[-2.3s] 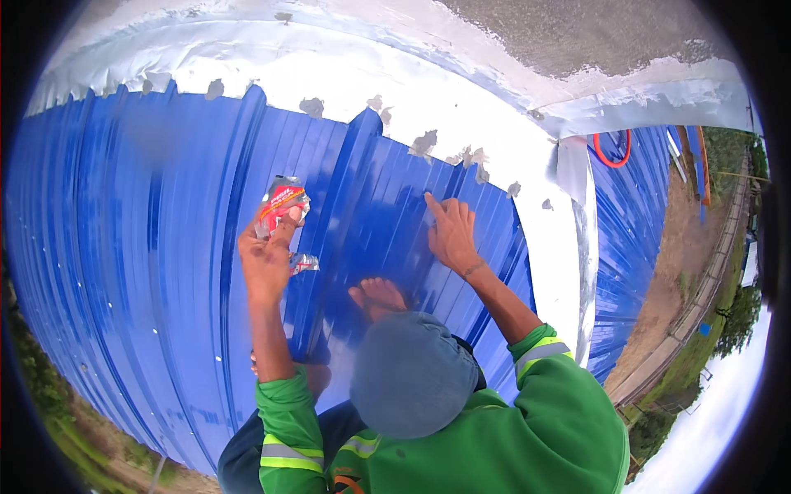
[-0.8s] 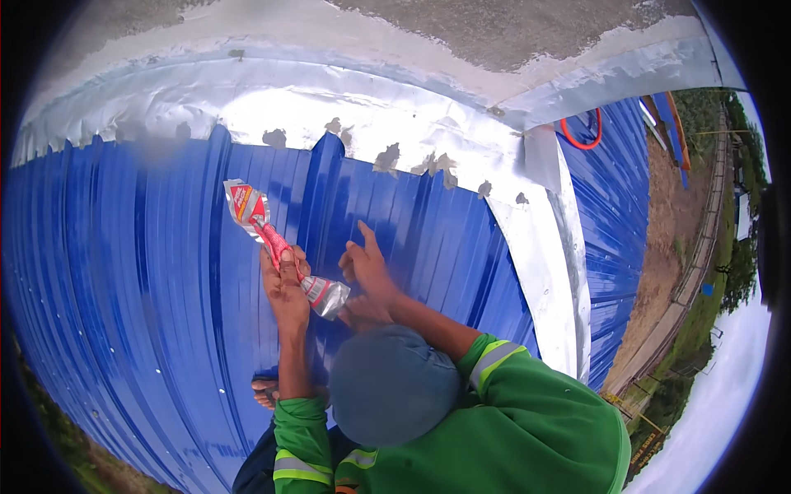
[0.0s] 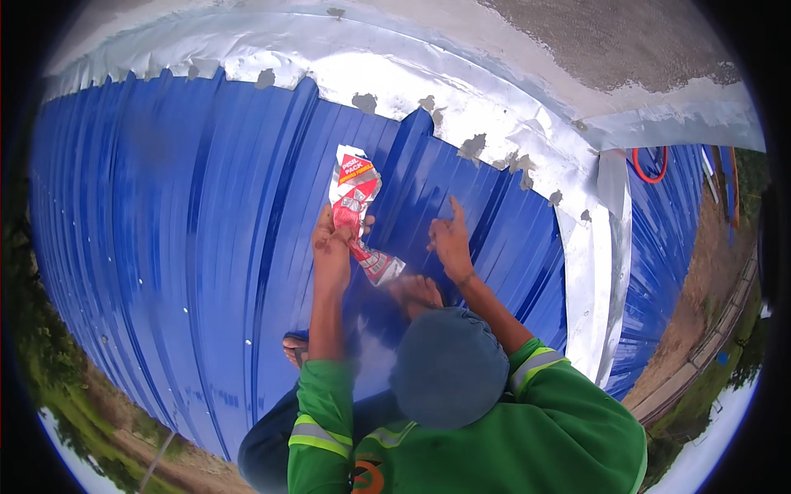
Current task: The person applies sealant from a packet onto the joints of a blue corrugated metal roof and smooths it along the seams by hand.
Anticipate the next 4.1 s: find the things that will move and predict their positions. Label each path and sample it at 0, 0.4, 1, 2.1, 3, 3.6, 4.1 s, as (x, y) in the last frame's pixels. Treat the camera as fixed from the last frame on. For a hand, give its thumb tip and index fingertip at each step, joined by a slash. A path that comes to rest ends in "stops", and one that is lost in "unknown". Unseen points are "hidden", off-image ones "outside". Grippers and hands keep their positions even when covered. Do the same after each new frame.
red and silver sealant packet: (351, 210) (355, 203) (351, 214) (353, 215) (333, 209) stops
left hand: (347, 229)/(350, 200) (362, 211)/(361, 206) (352, 211)/(353, 198) (363, 209)/(365, 210) (337, 205)/(343, 215) (335, 211)/(340, 212) (341, 214)/(345, 216)
right hand: (435, 221)/(452, 199) (438, 220)/(452, 198) (430, 208)/(431, 185) (410, 229)/(386, 203) (513, 215)/(499, 186) (526, 181)/(510, 158) (516, 191)/(515, 173)

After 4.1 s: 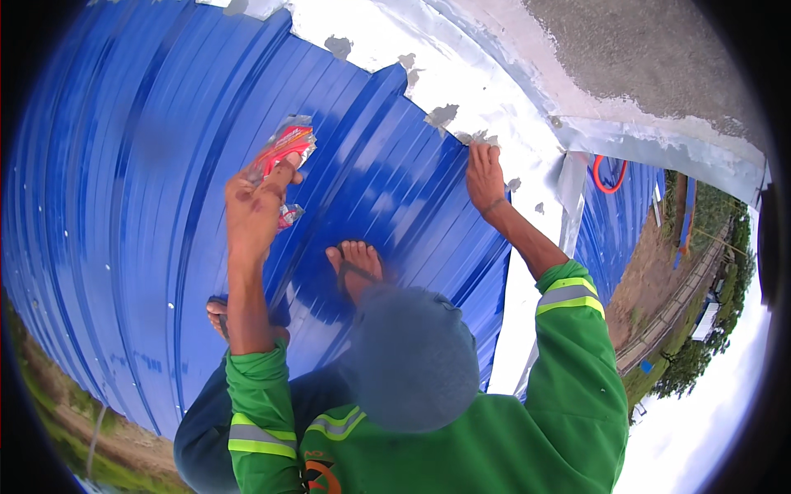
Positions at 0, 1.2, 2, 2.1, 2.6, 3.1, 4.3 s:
right hand: (475, 170)/(477, 151) (497, 153)/(476, 139) (485, 175)/(476, 145) (476, 173)/(473, 145) (469, 182)/(462, 152) (479, 171)/(477, 140) (455, 171)/(468, 141)

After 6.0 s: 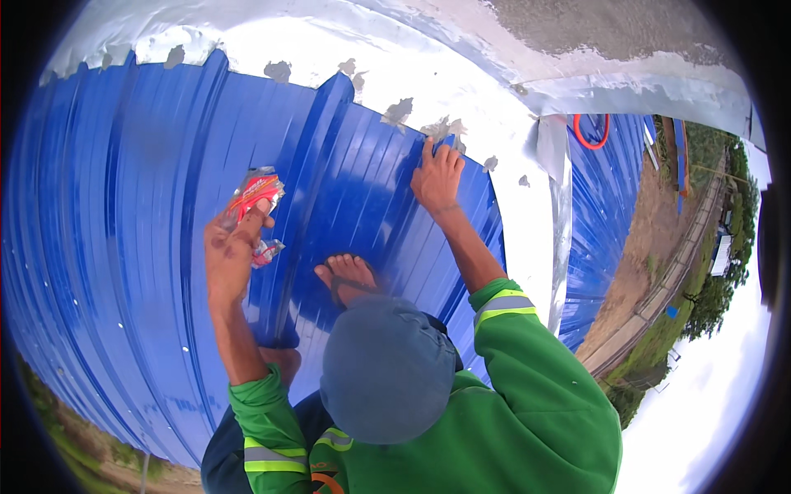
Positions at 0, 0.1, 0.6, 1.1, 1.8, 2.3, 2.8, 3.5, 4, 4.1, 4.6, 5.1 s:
red and silver sealant packet: (253, 201) (253, 201) (259, 201) (266, 199) (270, 196) (269, 194) (273, 199) (238, 198) (227, 199) stops
left hand: (263, 200)/(267, 213) (265, 199)/(269, 212) (269, 200)/(273, 208) (276, 199)/(280, 204) (274, 193)/(278, 193) (283, 185)/(282, 179) (284, 192)/(285, 190) (245, 191)/(244, 191) (233, 192)/(236, 188) (235, 193)/(238, 189) (235, 198)/(238, 194) (238, 199)/(244, 195)
right hand: (423, 168)/(432, 137) (417, 169)/(424, 137) (415, 171)/(429, 141) (391, 195)/(390, 156) (356, 223)/(327, 179) (354, 223)/(319, 178) (336, 215)/(304, 185) (356, 204)/(329, 179) (377, 137)/(365, 106) (375, 130)/(363, 99) (373, 120)/(361, 91) (370, 111)/(355, 82)

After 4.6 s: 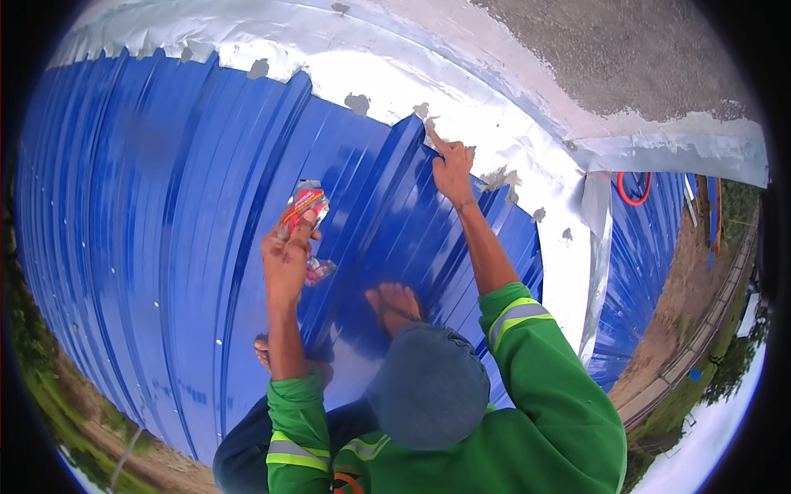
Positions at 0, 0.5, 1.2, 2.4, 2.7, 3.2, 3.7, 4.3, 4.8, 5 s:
red and silver sealant packet: (302, 214) (307, 215) (308, 220) (312, 224) (313, 225) (318, 224) stops
left hand: (311, 213)/(311, 210) (314, 214)/(318, 212) (315, 219)/(317, 217) (316, 223)/(319, 217) (318, 224)/(321, 217) (323, 224)/(326, 218) stops
right hand: (438, 162)/(429, 133) (436, 153)/(425, 125) (439, 137)/(417, 110) (451, 108)/(421, 103) (447, 124)/(417, 111) (451, 140)/(428, 116) (442, 153)/(421, 126) (459, 132)/(429, 109) (442, 135)/(420, 107) (428, 135)/(410, 111)

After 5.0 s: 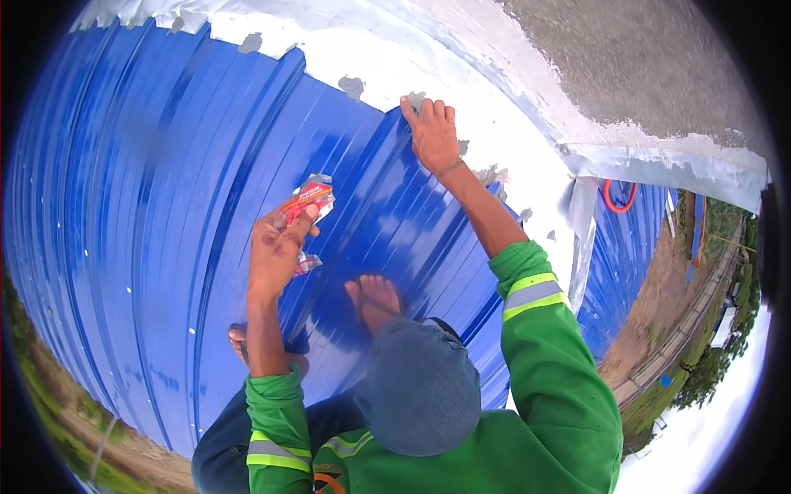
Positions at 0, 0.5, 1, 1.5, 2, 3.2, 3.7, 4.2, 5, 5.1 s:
right hand: (421, 125)/(405, 99) (418, 122)/(409, 101) (425, 142)/(407, 114) (441, 141)/(424, 109) (444, 136)/(430, 98) (428, 147)/(416, 110) (444, 135)/(427, 107) (442, 134)/(421, 106) (419, 146)/(411, 111) (421, 150)/(411, 116)

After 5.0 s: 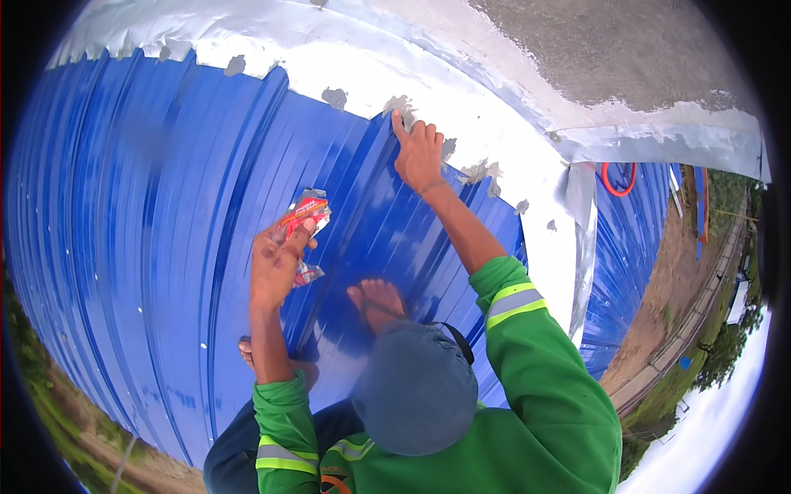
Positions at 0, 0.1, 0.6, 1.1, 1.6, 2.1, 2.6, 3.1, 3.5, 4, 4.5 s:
red and silver sealant packet: (304, 219) (302, 219) (295, 223) (295, 206) (289, 205) (294, 212) (289, 218) (283, 212) (288, 212) (301, 215) (304, 213)
left hand: (310, 221)/(312, 216) (308, 221)/(311, 216) (301, 224)/(305, 218) (300, 204)/(304, 199) (291, 202)/(304, 216) (326, 218)/(311, 195) (318, 224)/(318, 222) (283, 216)/(297, 216) (288, 221)/(281, 194) (308, 207)/(309, 202) (322, 214)/(319, 210)
right hand: (407, 149)/(397, 115) (410, 152)/(397, 120) (413, 159)/(397, 129) (387, 210)/(364, 170) (359, 214)/(355, 172) (347, 214)/(343, 202) (329, 238)/(324, 235) (343, 238)/(347, 218) (360, 237)/(370, 215) (363, 237)/(372, 216) (374, 228)/(380, 207)

